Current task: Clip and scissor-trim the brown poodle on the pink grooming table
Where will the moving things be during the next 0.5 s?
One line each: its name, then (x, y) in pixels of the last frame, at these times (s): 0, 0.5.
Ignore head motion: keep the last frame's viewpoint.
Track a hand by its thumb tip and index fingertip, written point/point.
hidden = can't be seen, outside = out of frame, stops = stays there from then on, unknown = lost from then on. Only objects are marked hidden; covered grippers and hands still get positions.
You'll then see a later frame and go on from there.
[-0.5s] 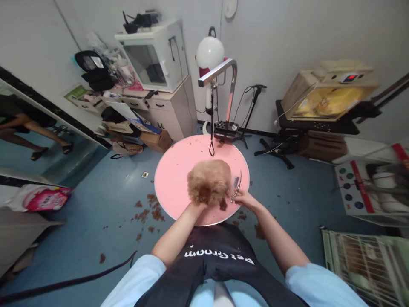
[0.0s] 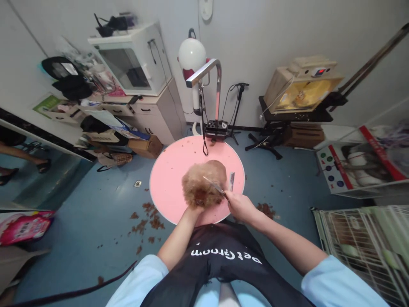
silver grooming scissors: (217, 188) (221, 200)
right hand: (229, 205)/(224, 198) (225, 214)/(223, 209)

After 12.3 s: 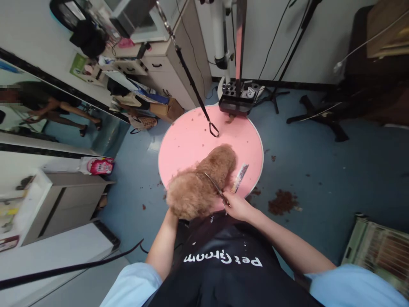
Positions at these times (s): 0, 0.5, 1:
silver grooming scissors: (220, 193) (222, 197) (231, 201)

